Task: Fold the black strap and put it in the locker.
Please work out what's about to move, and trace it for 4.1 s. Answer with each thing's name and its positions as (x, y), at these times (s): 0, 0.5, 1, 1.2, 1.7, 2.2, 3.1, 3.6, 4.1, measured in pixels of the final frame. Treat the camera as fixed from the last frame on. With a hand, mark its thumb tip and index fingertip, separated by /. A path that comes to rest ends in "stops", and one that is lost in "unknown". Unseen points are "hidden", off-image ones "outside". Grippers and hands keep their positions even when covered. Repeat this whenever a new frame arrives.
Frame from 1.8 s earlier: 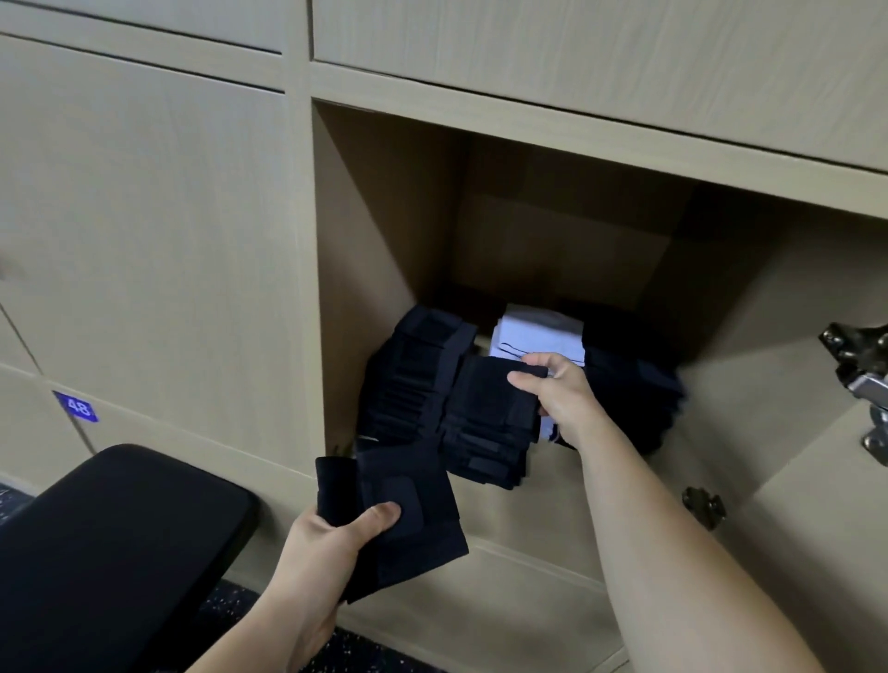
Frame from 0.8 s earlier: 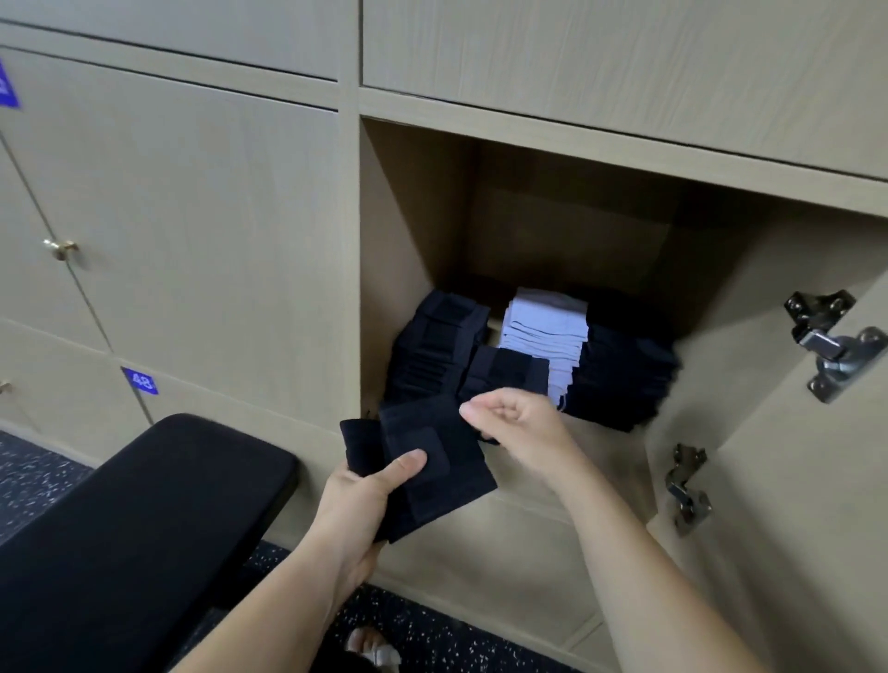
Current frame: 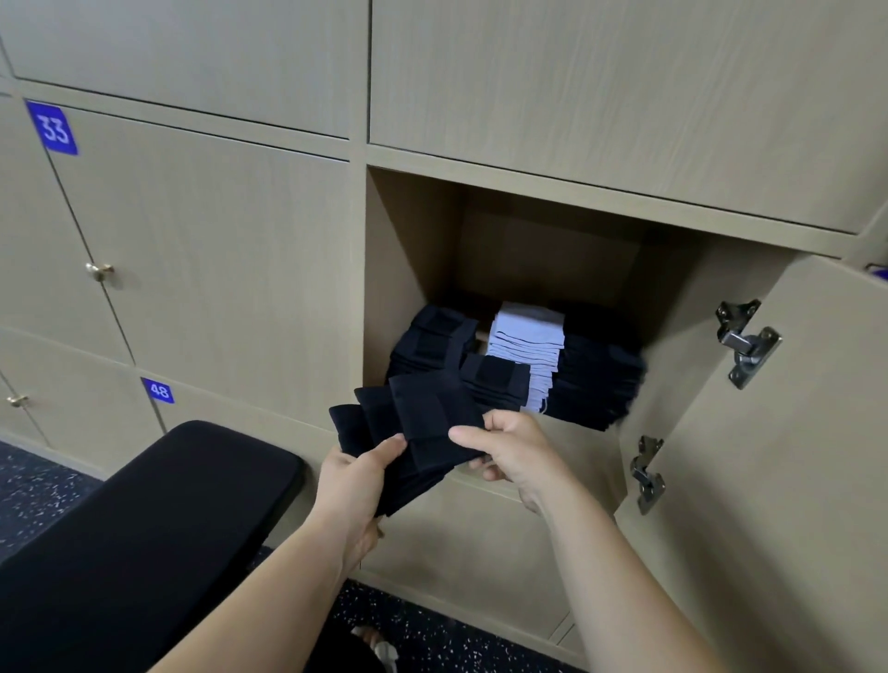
folded black strap: (436, 418) (517, 357) (497, 369) (493, 371) (479, 360) stops
folded black strap: hidden (439, 418) (444, 412) (442, 410) (430, 399) (424, 391) (457, 319) (444, 319) (443, 320)
bunch of folded black straps: (388, 452) (428, 447) (432, 439) (430, 437) (407, 432) (387, 431) (403, 422) stops
left hand: (411, 437)/(405, 432) (438, 437)/(430, 435) (443, 429)/(442, 430) (441, 426)/(437, 425) (426, 411)/(416, 406) (400, 405)/(394, 399) (413, 403)/(404, 394) (415, 405)/(410, 396) (415, 405)/(411, 395)
right hand: (451, 432)/(462, 435) (528, 360)/(560, 371) (509, 361)/(519, 360) (507, 361)/(526, 354) (440, 377)/(451, 396) (439, 397)/(439, 400) (474, 317)/(476, 309) (460, 308)/(476, 304) (470, 330)/(467, 316)

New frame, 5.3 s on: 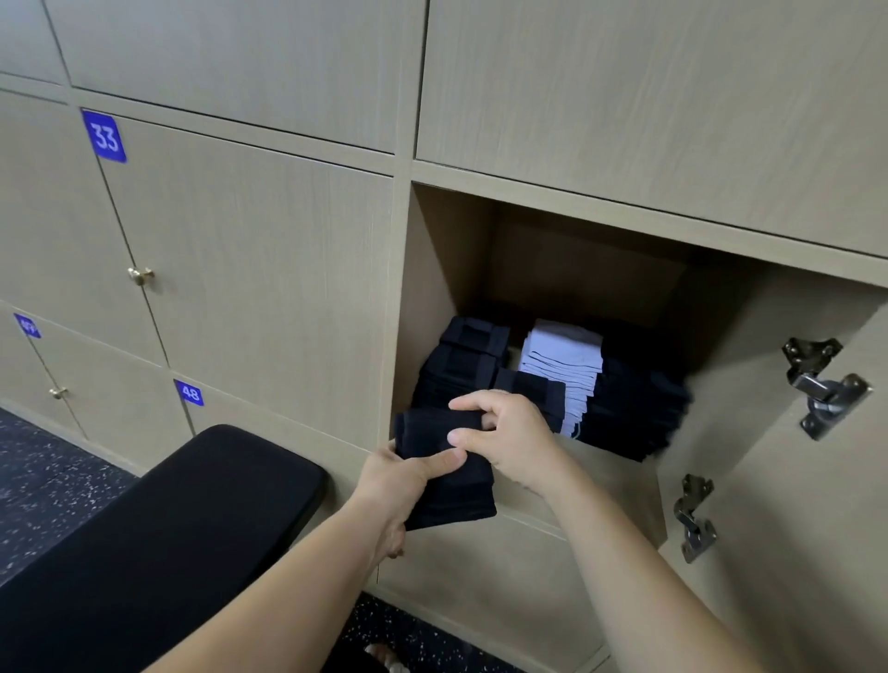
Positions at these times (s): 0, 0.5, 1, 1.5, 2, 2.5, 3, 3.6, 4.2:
folded black strap: (447, 461) (461, 441) (473, 355) (464, 359) stops
bunch of folded black straps: (444, 479) (419, 461) (418, 447) (410, 446) (413, 442) (512, 485) (555, 398) (535, 380) (530, 381)
left hand: (473, 457)/(447, 443) (424, 431)/(424, 430) (415, 434)/(417, 427) (417, 442)/(416, 430) (420, 447)/(417, 425) (475, 477)/(464, 463) (513, 408)/(511, 394) (494, 378)/(493, 359) (490, 390)/(506, 360)
right hand: (453, 434)/(447, 405) (484, 429)/(487, 414) (498, 368)/(506, 359) (478, 362)/(496, 353) (470, 358)/(470, 351) (533, 471)/(533, 463) (571, 414)/(572, 417) (557, 384)/(559, 400) (552, 393)/(568, 394)

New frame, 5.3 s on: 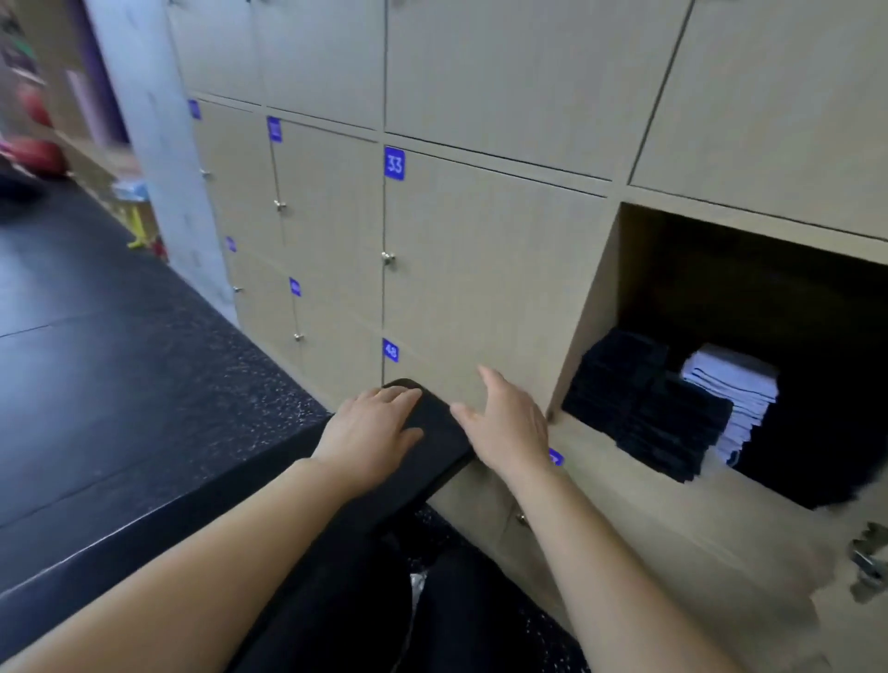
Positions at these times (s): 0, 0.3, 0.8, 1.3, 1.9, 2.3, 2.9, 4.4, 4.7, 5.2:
pile of black straps: hidden outside outside outside outside outside (132, 554) (189, 512) (185, 530) (185, 530)
bunch of narrow black straps: hidden hidden hidden hidden hidden hidden hidden (220, 505) (223, 500) (235, 465)
left hand: (422, 423)/(420, 380) (227, 491)/(223, 441) outside outside outside outside (216, 556)/(151, 536) (211, 542)/(174, 533) (205, 521)/(185, 505) (224, 480)/(222, 474)
right hand: (456, 397)/(483, 362) (247, 483)/(277, 428) (16, 628)/(55, 556) outside outside outside/(13, 644) (230, 553)/(215, 524) (242, 520)/(258, 506) (238, 514)/(240, 512) (257, 470)/(250, 463)

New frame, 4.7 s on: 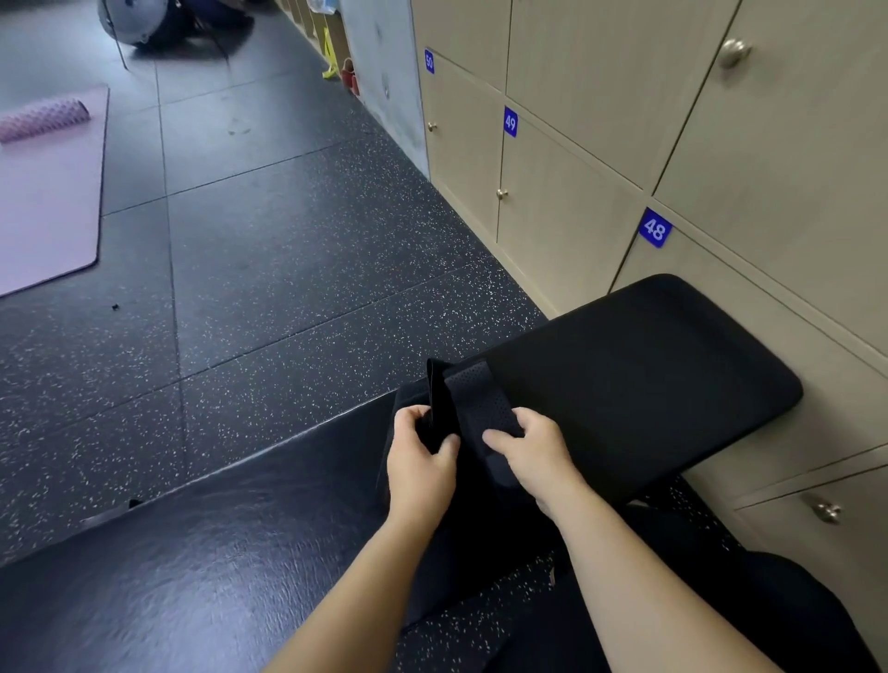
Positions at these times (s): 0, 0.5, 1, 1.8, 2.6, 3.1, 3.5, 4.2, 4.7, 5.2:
bunch of narrow black straps: (469, 413) (493, 385) (718, 400) outside outside outside outside outside outside outside
left hand: (452, 435)/(430, 410) (481, 402)/(477, 392) (760, 475)/(719, 414) outside outside outside outside outside outside outside
right hand: (485, 434)/(488, 433) (521, 399)/(512, 386) (784, 427)/(755, 451) outside outside outside outside outside outside outside

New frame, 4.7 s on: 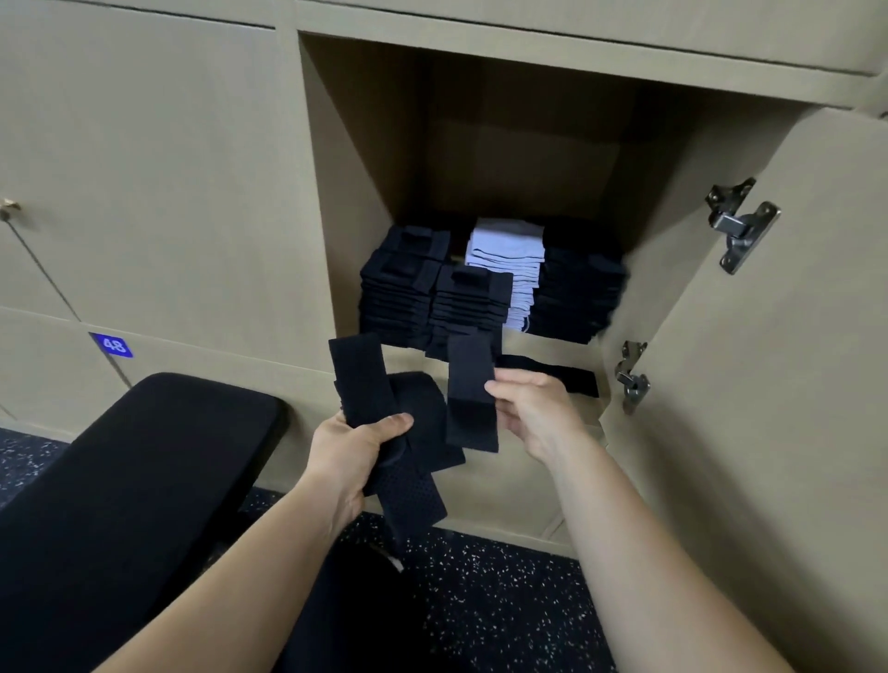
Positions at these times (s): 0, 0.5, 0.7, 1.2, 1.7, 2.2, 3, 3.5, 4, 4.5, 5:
narrow black strap: (472, 391) (553, 319) (546, 344) (542, 370) (542, 369) (539, 369) (539, 369) (539, 369) hidden hidden hidden
narrow black strap: (427, 420) (442, 410) (438, 416) (445, 416) (448, 417) (446, 423) (550, 328) (540, 343) (542, 362) stops
bunch of narrow black straps: (384, 437) (401, 427) (396, 431) (404, 431) (406, 430) (402, 438) (396, 441) (432, 413) (441, 420) (436, 423) (437, 426)
left hand: (413, 417)/(399, 408) (427, 412)/(417, 407) (421, 418)/(411, 410) (428, 421)/(417, 412) (429, 423)/(420, 411) (430, 426)/(419, 413) (416, 421)/(409, 414) (450, 396)/(443, 387) (458, 404)/(453, 396) (453, 410)/(448, 402) (452, 412)/(448, 406)
right hand: (483, 389)/(480, 373) (579, 335)/(572, 311) (574, 373)/(556, 357) (556, 396)/(549, 403) (559, 404)/(554, 396) (439, 399)/(433, 402) (587, 360)/(566, 349) (564, 359)/(554, 360) (562, 366)/(555, 370) (549, 395)/(545, 389) (539, 388)/(529, 381)

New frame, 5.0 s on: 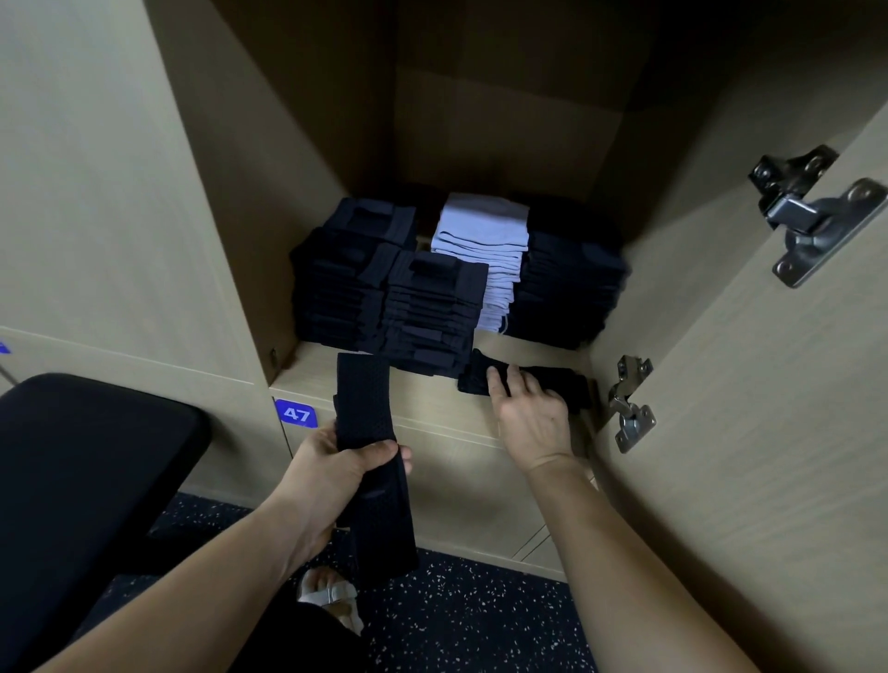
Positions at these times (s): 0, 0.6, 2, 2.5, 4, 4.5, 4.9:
narrow black strap: hidden (368, 431) (525, 330) (524, 377) (513, 389) stops
bunch of narrow black straps: (375, 466) (375, 518) (370, 471) (377, 475) (380, 497) (533, 365) (537, 327)
left hand: (394, 450)/(393, 438) (410, 467)/(408, 447) (385, 429)/(388, 416) (392, 442)/(397, 428) (369, 455)/(379, 447) (405, 417)/(405, 398) (427, 413)/(421, 372)
right hand: (512, 408)/(502, 395) (384, 426)/(388, 420) (562, 366)/(550, 353) (540, 402)/(535, 401) (393, 480)/(401, 462) (547, 359)/(548, 365) (572, 345)/(563, 336)

